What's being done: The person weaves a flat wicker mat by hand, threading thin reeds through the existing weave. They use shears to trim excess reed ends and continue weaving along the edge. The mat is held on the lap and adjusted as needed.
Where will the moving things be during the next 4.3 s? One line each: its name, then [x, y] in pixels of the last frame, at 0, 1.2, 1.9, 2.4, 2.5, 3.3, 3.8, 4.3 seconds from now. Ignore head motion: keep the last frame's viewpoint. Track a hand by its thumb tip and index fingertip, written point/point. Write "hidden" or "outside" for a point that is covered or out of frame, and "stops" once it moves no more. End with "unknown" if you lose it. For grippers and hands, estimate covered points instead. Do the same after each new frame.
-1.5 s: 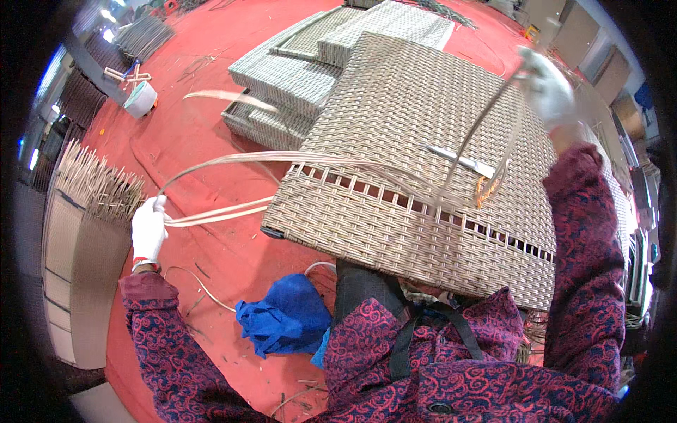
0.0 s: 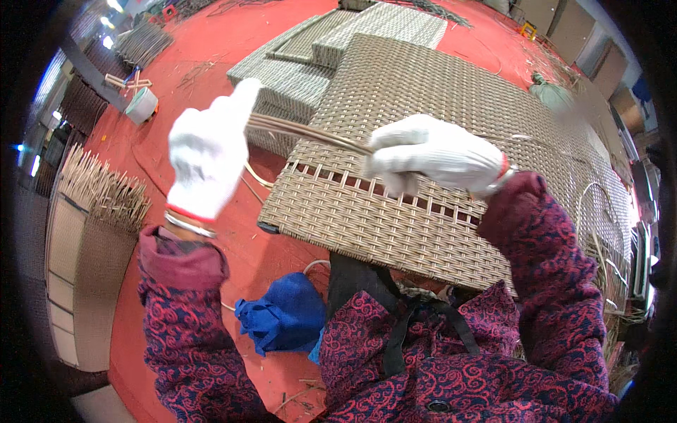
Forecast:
bunch of thin brown reeds: [309, 132] [312, 202] [370, 225] [456, 220] [453, 221] [386, 230] [392, 228] [209, 208]
left hand: [227, 119]/[254, 81] [267, 190]/[274, 151] [219, 217]/[222, 216] [338, 228]/[354, 205] [360, 234]/[367, 218] [374, 236]/[379, 225] [380, 234]/[388, 221] [278, 194]/[281, 183]
right hand: [373, 161]/[370, 176] [338, 220]/[342, 213] [478, 239]/[476, 239] [372, 225]/[377, 222] [367, 230]/[372, 229] [401, 232]/[400, 231] [402, 228]/[391, 226] [473, 167]/[467, 160]

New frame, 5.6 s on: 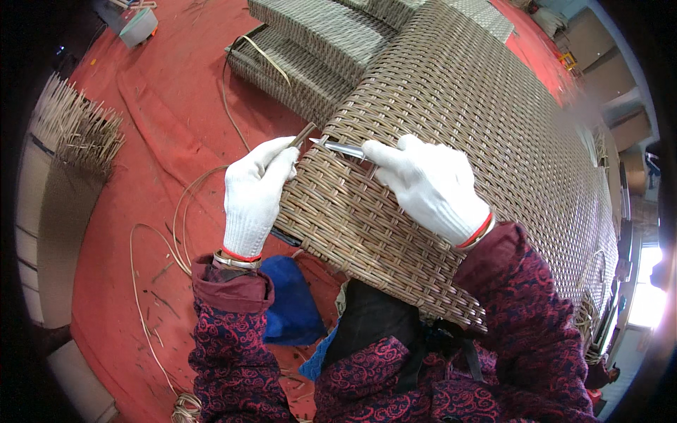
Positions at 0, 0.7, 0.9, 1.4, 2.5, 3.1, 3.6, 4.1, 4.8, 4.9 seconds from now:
bunch of thin brown reeds: [300, 136] [303, 138] [305, 138] [308, 138] [317, 128] [407, 188] [348, 146] [332, 150] [321, 144] [321, 145]
metal blade tool with orange loop: [358, 152] [334, 148] [331, 147] [332, 148] [446, 183] [428, 179] [410, 175] [367, 167] stops
left hand: [289, 153]/[293, 143] [287, 140]/[279, 137] [290, 136]/[279, 135] [300, 134]/[287, 133] [310, 135]/[316, 120] [399, 189]/[403, 184] [327, 143]/[313, 150] [314, 142]/[294, 145] [310, 128]/[289, 128] [313, 131]/[292, 131]
right hand: [381, 169]/[382, 160] [345, 167]/[343, 151] [343, 167]/[339, 148] [346, 167]/[343, 148] [354, 165]/[338, 144] [447, 229]/[434, 199] [435, 198]/[423, 178] [390, 189]/[376, 169] [386, 183]/[375, 165] [389, 191]/[379, 173]

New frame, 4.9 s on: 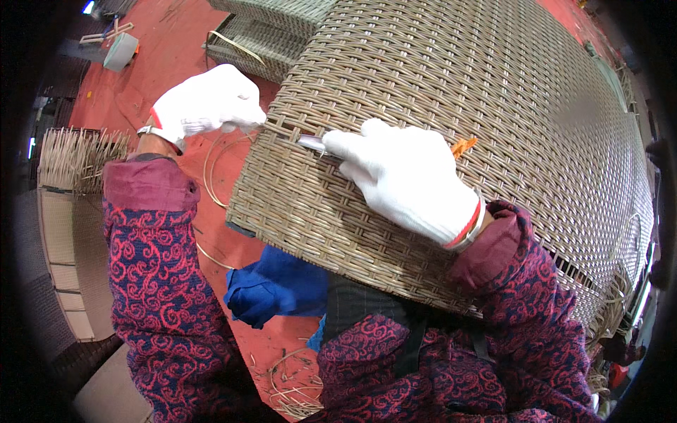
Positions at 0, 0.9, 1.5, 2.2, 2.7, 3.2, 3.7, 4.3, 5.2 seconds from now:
bunch of thin brown reeds: [273, 128] [327, 134] [262, 111] [330, 121] [350, 131] [315, 143] [327, 150] [371, 144] [401, 175]
metal blade tool with orange loop: [317, 145] [351, 148] [419, 175] [403, 176] [368, 158] [360, 158] [375, 165] [394, 166] [483, 180]
left hand: [259, 118]/[241, 124] [299, 124]/[318, 104] [342, 142]/[348, 134] [333, 143]/[343, 136] [329, 147]/[317, 141] [298, 142]/[278, 137] [309, 142]/[310, 136] [351, 155]/[376, 124] [474, 219]/[479, 211]
right hand: [346, 165]/[333, 145] [373, 173]/[365, 150] [440, 207]/[437, 177] [439, 201]/[440, 186] [391, 180]/[387, 160] [381, 181]/[373, 153] [397, 187]/[394, 167] [413, 186]/[405, 166] [490, 216]/[496, 192]

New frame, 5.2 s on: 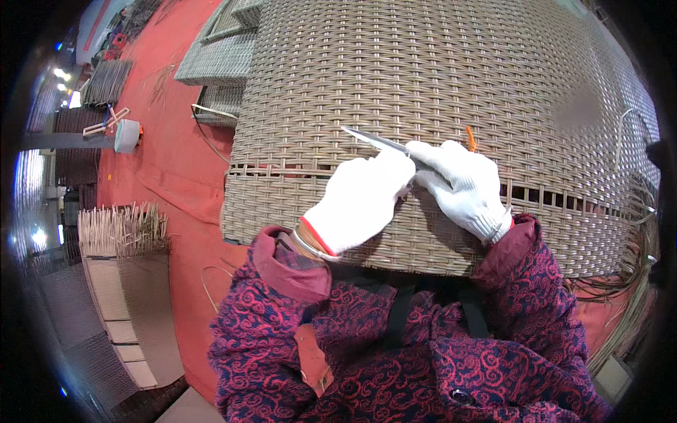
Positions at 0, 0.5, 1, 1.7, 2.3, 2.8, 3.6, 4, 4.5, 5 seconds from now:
bunch of thin brown reeds: [312, 171] [307, 156] [284, 175] [294, 173] [327, 159] [284, 168] [327, 166] [336, 158] [325, 173] [328, 170]
metal blade tool with orange loop: [394, 147] [363, 175] [314, 173] [328, 173] [359, 172] [421, 156] [395, 178] [351, 174] [349, 172] [357, 172]
left hand: [399, 184]/[402, 175] [280, 170]/[290, 165] [269, 179]/[259, 188] [279, 181]/[283, 172] [308, 168]/[314, 142] [369, 164]/[383, 158] [322, 175]/[327, 162] [316, 171]/[313, 173] [313, 180]/[297, 182] [320, 170]/[308, 176]
right hand: [419, 176]/[412, 152] [394, 190]/[386, 173] [329, 178]/[321, 168] [339, 181]/[332, 162] [377, 183]/[374, 168] [440, 184]/[439, 165] [438, 193]/[420, 179] [373, 179]/[370, 173] [363, 178]/[360, 166] [371, 180]/[367, 167]

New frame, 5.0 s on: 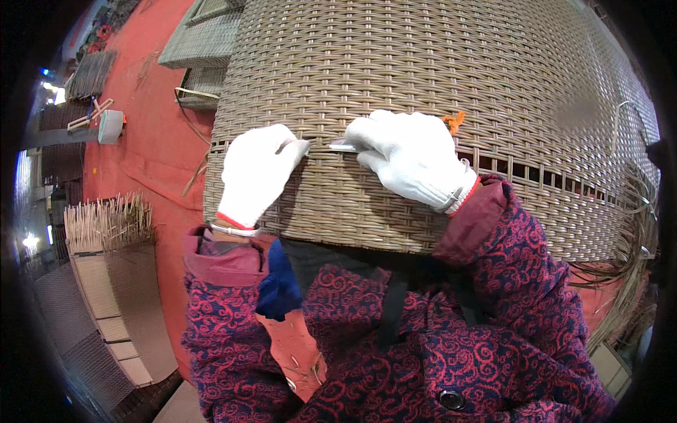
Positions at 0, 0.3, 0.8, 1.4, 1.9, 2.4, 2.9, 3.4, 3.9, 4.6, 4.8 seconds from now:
bunch of thin brown reeds: [315, 146] [311, 145] [303, 153] [322, 145] [340, 137] [355, 129] [300, 147] [332, 121] [364, 144] [341, 148] [359, 147]
metal blade tool with orange loop: [346, 147] [341, 148] [340, 148] [351, 149] [383, 148] [449, 142] [454, 121] [416, 163] [386, 151] [377, 152] [388, 154]
left hand: [306, 145]/[293, 152] [295, 148]/[283, 153] [289, 158]/[275, 169] [303, 150]/[307, 144] [316, 148]/[320, 129] [350, 138]/[346, 125] [384, 136]/[394, 123] [351, 150]/[359, 132] [348, 147]/[346, 147] [326, 147]/[313, 146] [350, 147]/[335, 145]
right hand: [361, 155]/[357, 141] [358, 156]/[355, 142] [354, 156]/[352, 142] [365, 156]/[358, 144] [406, 165]/[396, 144] [470, 165]/[464, 143] [470, 149]/[469, 121] [445, 180]/[442, 168] [400, 159]/[396, 149] [389, 160]/[385, 148] [403, 163]/[395, 148]

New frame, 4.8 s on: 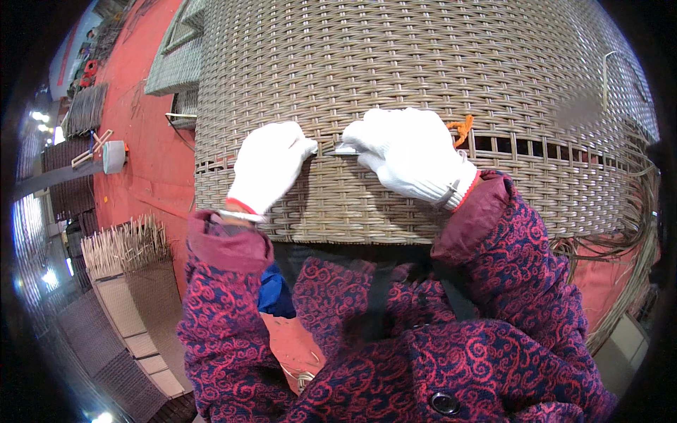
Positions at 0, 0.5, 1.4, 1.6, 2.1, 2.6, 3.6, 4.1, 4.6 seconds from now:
bunch of thin brown reeds: [323, 147] [338, 140] [321, 144] [352, 131] [335, 137] [328, 110] [307, 153] stops
metal blade tool with orange loop: [347, 150] [375, 144] [426, 104] [430, 77] [498, 98] [407, 141] [360, 141] stops
left hand: [313, 148]/[300, 149] [318, 149]/[320, 124] [429, 143]/[433, 138] [504, 131]/[501, 114] [438, 101]/[455, 88] [297, 141]/[294, 119] [282, 174]/[270, 179] [270, 157]/[255, 166] [270, 149]/[254, 159]
right hand: [363, 156]/[355, 142] [401, 156]/[388, 136] [457, 133]/[448, 108] [482, 92]/[457, 69] [513, 125]/[509, 95] [435, 160]/[431, 141] [377, 148]/[375, 133] stops

